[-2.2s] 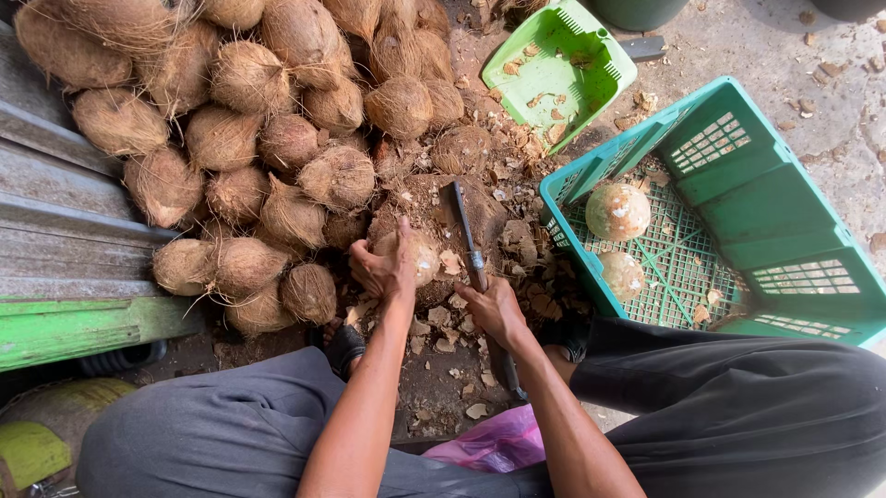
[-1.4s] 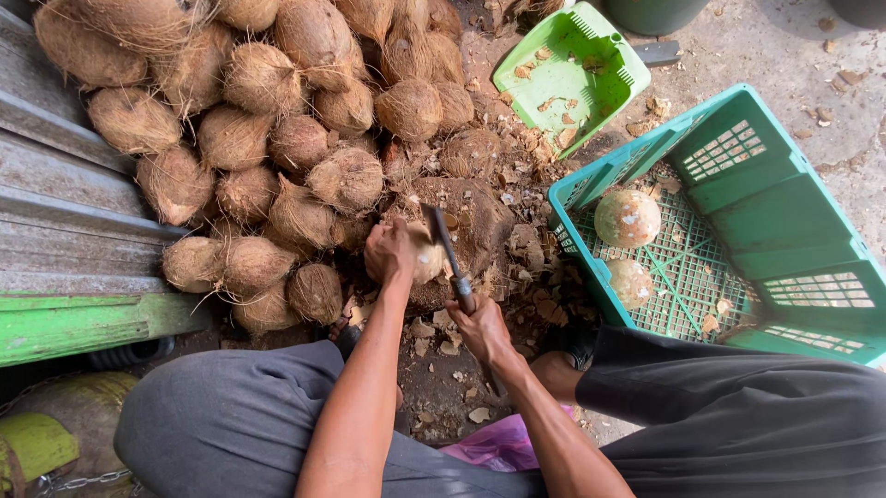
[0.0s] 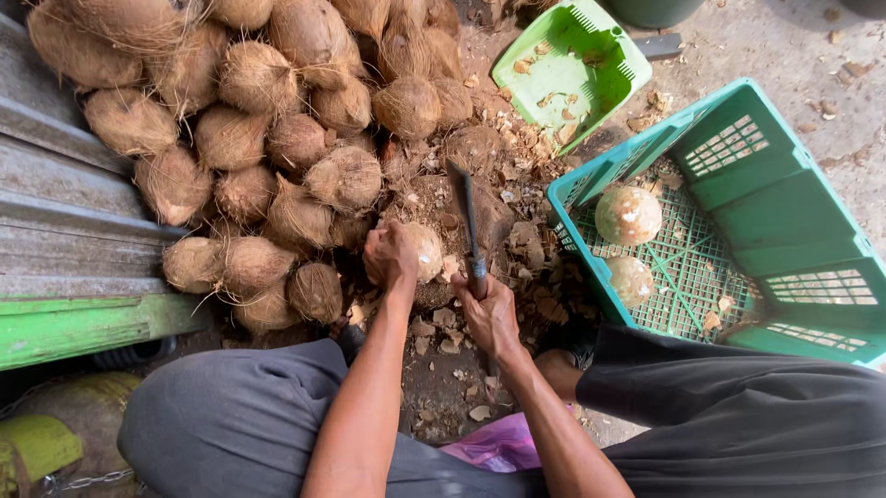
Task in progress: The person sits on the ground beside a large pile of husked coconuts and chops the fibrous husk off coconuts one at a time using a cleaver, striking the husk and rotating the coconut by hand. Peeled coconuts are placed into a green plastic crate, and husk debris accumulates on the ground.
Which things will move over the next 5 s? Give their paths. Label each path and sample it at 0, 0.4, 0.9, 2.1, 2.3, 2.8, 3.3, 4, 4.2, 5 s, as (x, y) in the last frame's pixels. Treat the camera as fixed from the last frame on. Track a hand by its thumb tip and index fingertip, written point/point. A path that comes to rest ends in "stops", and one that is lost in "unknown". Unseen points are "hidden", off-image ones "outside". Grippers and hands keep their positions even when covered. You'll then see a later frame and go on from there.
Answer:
long-handled cleaver: (476, 263) (458, 281) (476, 287) (470, 273) (462, 288) (471, 270) (459, 277) (461, 279) stops
left hand: (392, 222)/(395, 239) (389, 222)/(395, 246) (397, 225)/(400, 242) (400, 226)/(395, 239) (403, 230)/(396, 244) (406, 226)/(385, 237) (405, 223)/(398, 233) (399, 235)/(398, 241) (403, 230)/(399, 234) (401, 238)/(396, 233)
right hand: (460, 287)/(465, 303) (449, 301)/(461, 317) (462, 297)/(476, 315) (454, 293)/(470, 311) (453, 309)/(465, 323) (452, 294)/(471, 311) (445, 297)/(468, 313) (452, 295)/(463, 315) (453, 297)/(476, 314) (448, 308)/(467, 322)

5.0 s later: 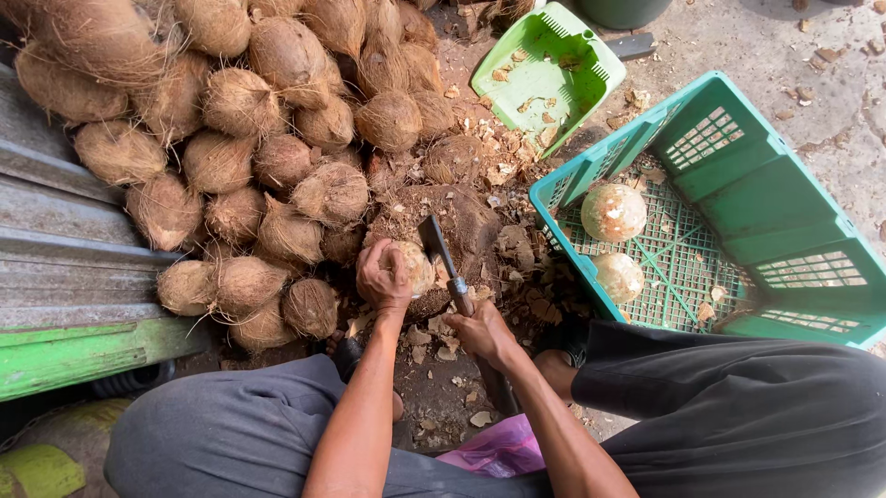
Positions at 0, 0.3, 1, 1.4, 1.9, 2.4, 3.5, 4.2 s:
long-handled cleaver: (460, 289) (462, 290) (458, 297) (483, 267) (459, 292) (473, 283) (465, 289) (468, 280)
left hand: (394, 249)/(388, 244) (396, 251)/(392, 245) (403, 240)/(388, 243) (414, 248)/(392, 250) (394, 234)/(388, 257) (400, 241)/(393, 258) (391, 228)/(388, 252) (386, 238)/(387, 255)
right hand: (443, 315)/(463, 328) (448, 304)/(464, 320) (450, 319)/(463, 327) (464, 282)/(480, 298) (455, 307)/(465, 322) (464, 299)/(481, 315) (451, 302)/(478, 320) (446, 300)/(461, 321)

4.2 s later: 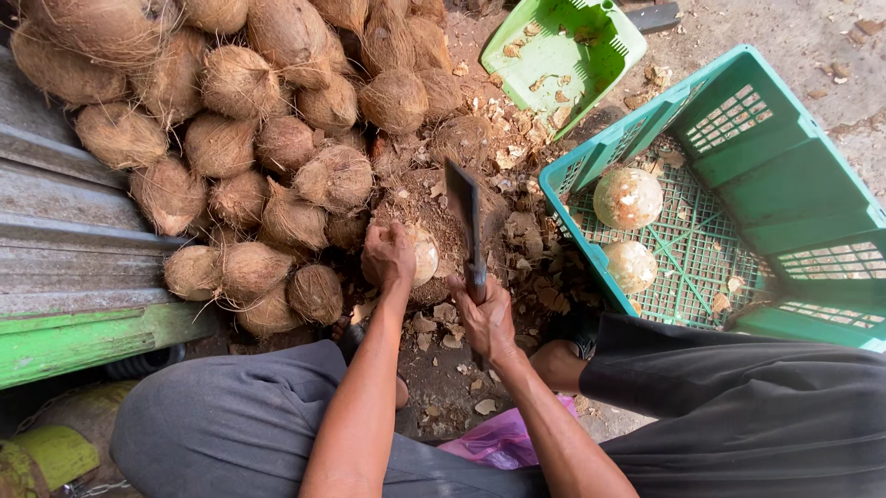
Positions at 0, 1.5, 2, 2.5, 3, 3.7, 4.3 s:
long-handled cleaver: (475, 264) (457, 281) (459, 281) (456, 284) (461, 267) (476, 267) (486, 260)
left hand: (392, 220)/(393, 238) (392, 223)/(392, 240) (388, 216)/(388, 230) (387, 220)/(388, 239) (426, 226)/(393, 221) (402, 216)/(408, 232) (408, 221)/(408, 231)
right hand: (452, 285)/(467, 305) (450, 289)/(462, 307) (449, 304)/(464, 317) (451, 299)/(468, 310) (447, 281)/(462, 292) (464, 284)/(475, 297) (467, 280)/(479, 298)

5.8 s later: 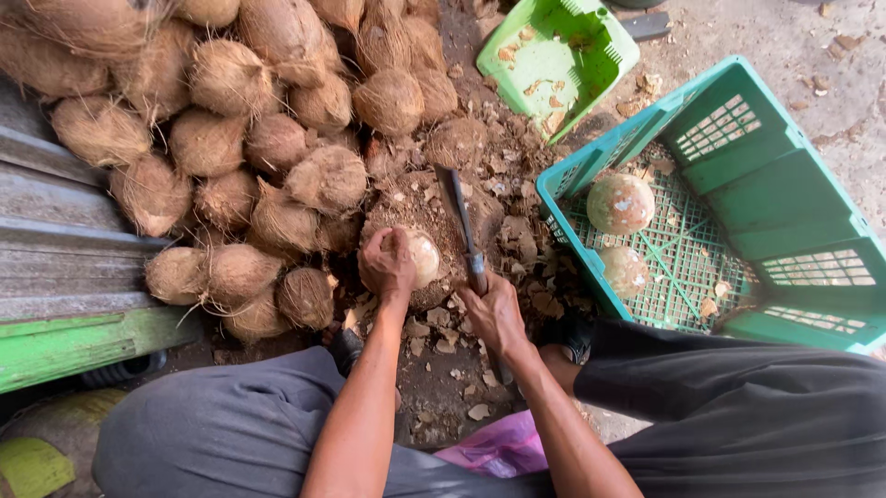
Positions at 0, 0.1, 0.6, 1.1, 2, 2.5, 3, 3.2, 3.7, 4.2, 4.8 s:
partly peeled coconut: (408, 257) (409, 255) (406, 257) (403, 258) (398, 262) (379, 247) (406, 250) stops
long-handled cleaver: (476, 264) (471, 270) (458, 282) (471, 272) (454, 286) (457, 264) (475, 262) (466, 274) (461, 275) (470, 262) (454, 280)
left hand: (398, 232)/(396, 234) (397, 230)/(395, 236) (392, 227)/(395, 240) (395, 229)/(392, 230) (412, 233)/(363, 224) (380, 239)/(355, 228) (398, 218)/(398, 231) (396, 218)/(399, 228) (376, 219)/(391, 235) (384, 224)/(391, 229) (387, 230)/(393, 238)
right hand: (459, 284)/(474, 302) (455, 287)/(471, 305) (450, 295)/(466, 313) (452, 294)/(470, 306) (434, 293)/(450, 306) (445, 282)/(461, 296) (454, 279)/(473, 298) (447, 287)/(468, 307) (441, 288)/(461, 310) (448, 283)/(462, 302) (440, 296)/(455, 313)

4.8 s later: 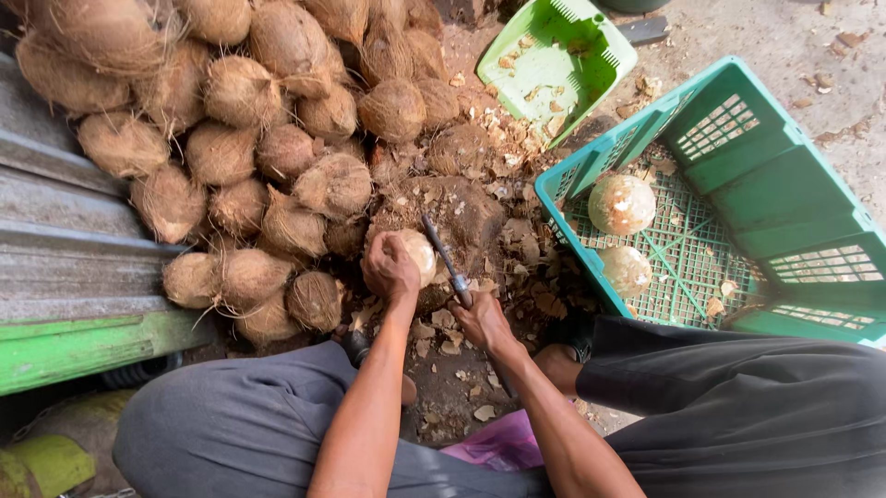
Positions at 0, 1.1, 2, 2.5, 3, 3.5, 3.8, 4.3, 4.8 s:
long-handled cleaver: (460, 284) (481, 268) (464, 279) (474, 274) (475, 272) (463, 279) (461, 284) (459, 285) (476, 279)
left hand: (393, 236)/(399, 243) (394, 229)/(410, 238) (400, 236)/(409, 251) (401, 240)/(407, 245) (409, 228)/(388, 239) (387, 229)/(397, 240) stops
right hand: (446, 299)/(460, 316) (463, 290)/(477, 307) (455, 292)/(473, 308) (458, 287)/(474, 306) (460, 287)/(480, 305) (457, 293)/(475, 308) (462, 299)/(474, 305) (464, 295)/(470, 304) (473, 289)/(484, 297)

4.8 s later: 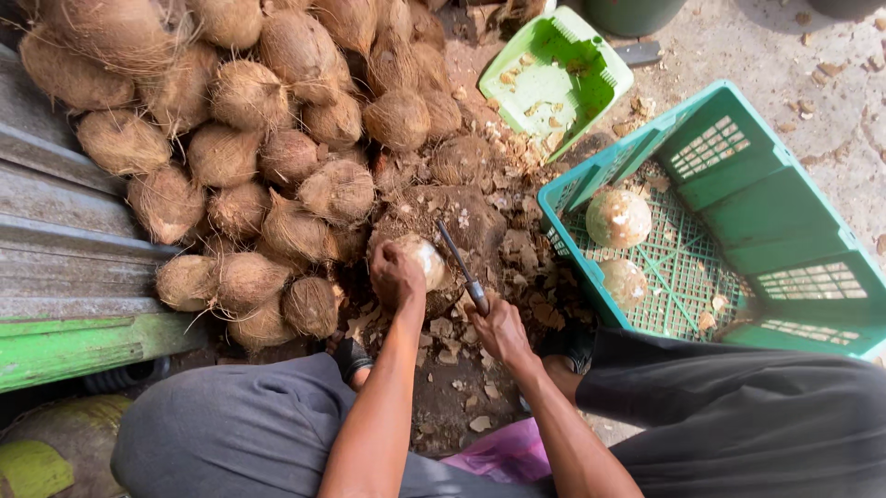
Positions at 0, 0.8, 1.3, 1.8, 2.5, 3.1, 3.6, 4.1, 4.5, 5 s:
long-handled cleaver: (473, 289) (458, 298) (474, 285) (473, 285) (463, 295) (474, 293) (470, 286) (452, 290) (460, 286) (462, 280)
right hand: (471, 300)/(481, 308) (463, 307)/(472, 316) (462, 299)/(480, 318) (461, 302)/(477, 319) (461, 305)/(471, 321) (475, 312)/(485, 320) (450, 298)/(473, 319) (437, 301)/(462, 321) (448, 304)/(461, 320) (444, 296)/(465, 317)

